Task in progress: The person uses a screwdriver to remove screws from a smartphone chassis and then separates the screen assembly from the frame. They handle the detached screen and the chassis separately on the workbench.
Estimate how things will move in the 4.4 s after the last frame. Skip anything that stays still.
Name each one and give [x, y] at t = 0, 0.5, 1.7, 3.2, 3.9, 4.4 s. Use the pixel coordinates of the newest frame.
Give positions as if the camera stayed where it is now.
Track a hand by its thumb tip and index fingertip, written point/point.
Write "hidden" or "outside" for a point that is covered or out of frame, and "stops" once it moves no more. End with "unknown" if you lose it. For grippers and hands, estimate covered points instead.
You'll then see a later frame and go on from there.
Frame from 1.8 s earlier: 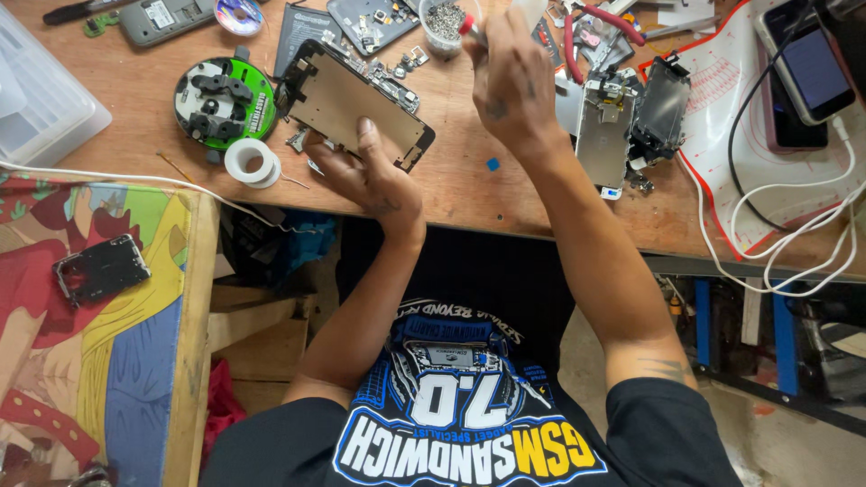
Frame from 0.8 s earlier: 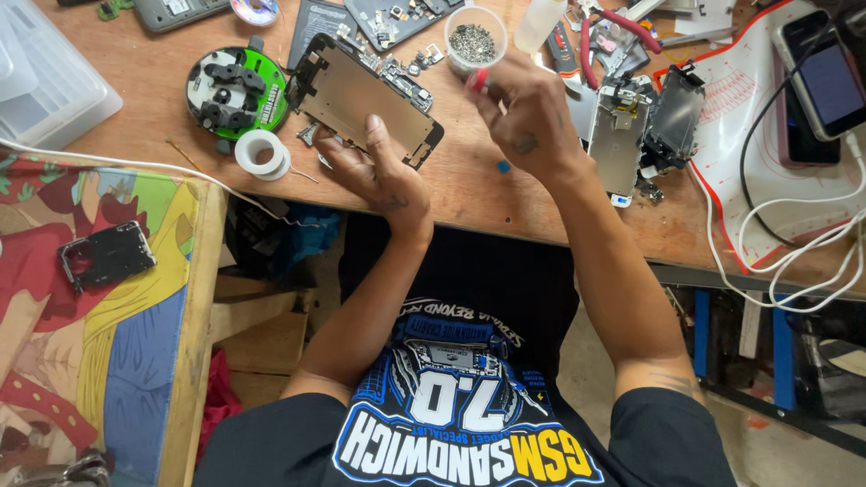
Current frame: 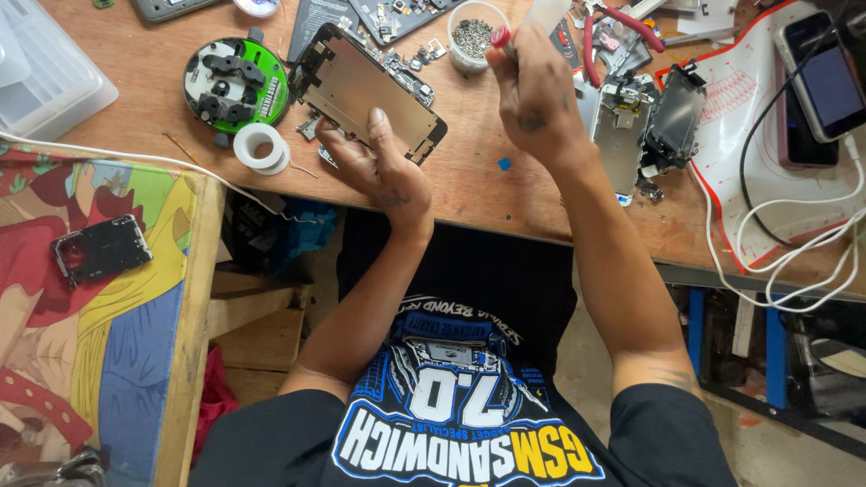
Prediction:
phone screen assembly with metal back: [371, 95] [371, 92] [424, 92] [424, 83] stops
silver screwdriver with red cap: [506, 51] [540, 42] [593, 67] [546, 111] [537, 114] [536, 112]
left hand: [375, 115]/[353, 99] [378, 112]/[356, 98] [439, 99]/[409, 67] [428, 89]/[385, 43] [426, 87]/[390, 50] [426, 88]/[390, 50]
right hand: [495, 49]/[507, 51] [511, 37]/[515, 41] [615, 45]/[573, 48] [539, 109]/[582, 73] [525, 119]/[572, 87] [525, 122]/[576, 74]

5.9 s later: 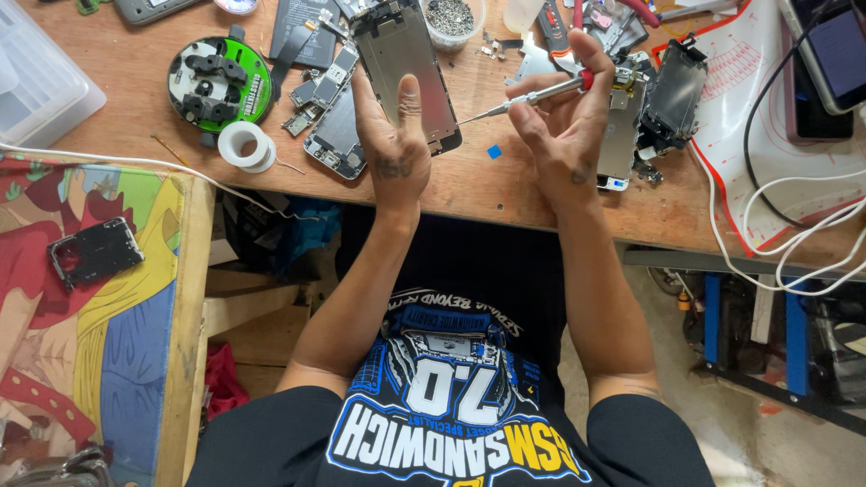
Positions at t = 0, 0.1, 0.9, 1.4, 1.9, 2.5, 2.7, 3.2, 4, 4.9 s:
phone screen assembly with metal back: [406, 72] [407, 72] [409, 73] [406, 72] [373, 78] [369, 79] [373, 78] [365, 68] [400, 47] [471, 137]
silver screwdriver with red cap: [526, 100] [527, 100] [526, 102] [546, 98] [494, 165] [474, 138] [487, 41] [510, 5] [512, 70] [528, 70]
left hand: [412, 78]/[383, 40] [414, 78]/[378, 38] [415, 77]/[381, 41] [410, 76]/[383, 45] [366, 82]/[335, 69] [363, 85]/[345, 62] [367, 87]/[340, 62] [385, 93]/[339, 65] [404, 100]/[377, 58] [468, 98]/[478, 92]
right hand: [515, 106]/[572, 44] [515, 103]/[569, 45] [516, 96]/[567, 45] [547, 93]/[620, 30] [462, 166]/[469, 156] [469, 137]/[469, 131] [476, 44]/[490, 52] outside/[500, 21] [464, 72]/[476, 72] [479, 70]/[479, 68]

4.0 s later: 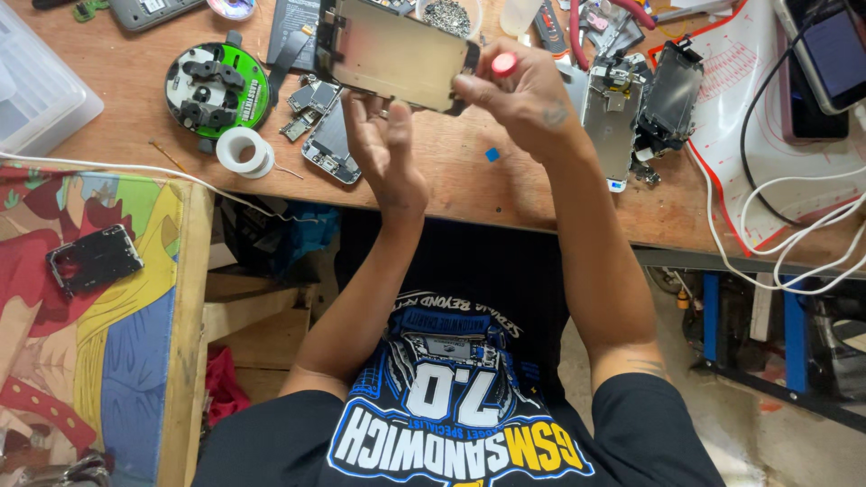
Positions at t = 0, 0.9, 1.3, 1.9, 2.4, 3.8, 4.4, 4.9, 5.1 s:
phone screen assembly with metal back: [396, 55] [468, 143] [444, 134] stops
silver screwdriver with red cap: [507, 77] [524, 76] [520, 78] [540, 71] [550, 80] [540, 74] stops
left hand: [401, 109]/[373, 67] [464, 106]/[475, 99] [437, 89]/[445, 80] [437, 87]/[445, 79] [437, 94]/[446, 84] [438, 89]/[443, 86] stops
right hand: [460, 80]/[472, 80] [475, 77]/[475, 75] [502, 59]/[498, 83] [534, 65]/[587, 20] [552, 72]/[598, 42] [530, 80]/[581, 51] [531, 80]/[585, 40] [531, 70]/[583, 34] [530, 79]/[595, 27]

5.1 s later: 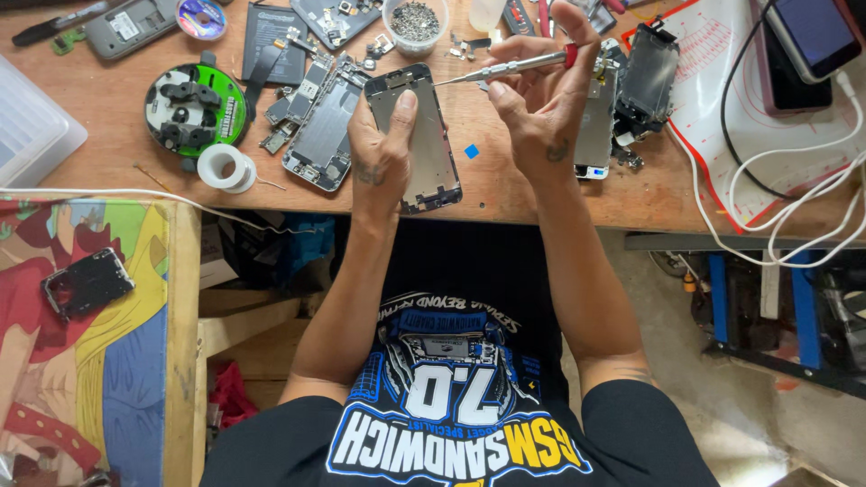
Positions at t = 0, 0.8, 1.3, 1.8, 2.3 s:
silver screwdriver with red cap: [505, 69] [507, 73] [507, 71] [520, 69] [544, 128]
left hand: [408, 94]/[416, 89] [411, 97]/[418, 95] [409, 96]/[417, 93] [390, 92]/[398, 87] [403, 96]/[413, 93]
right hand: [496, 78]/[554, 21] [495, 69]/[568, 2] [495, 70]/[566, 7] [533, 57]/outside [534, 128]/[535, 129]

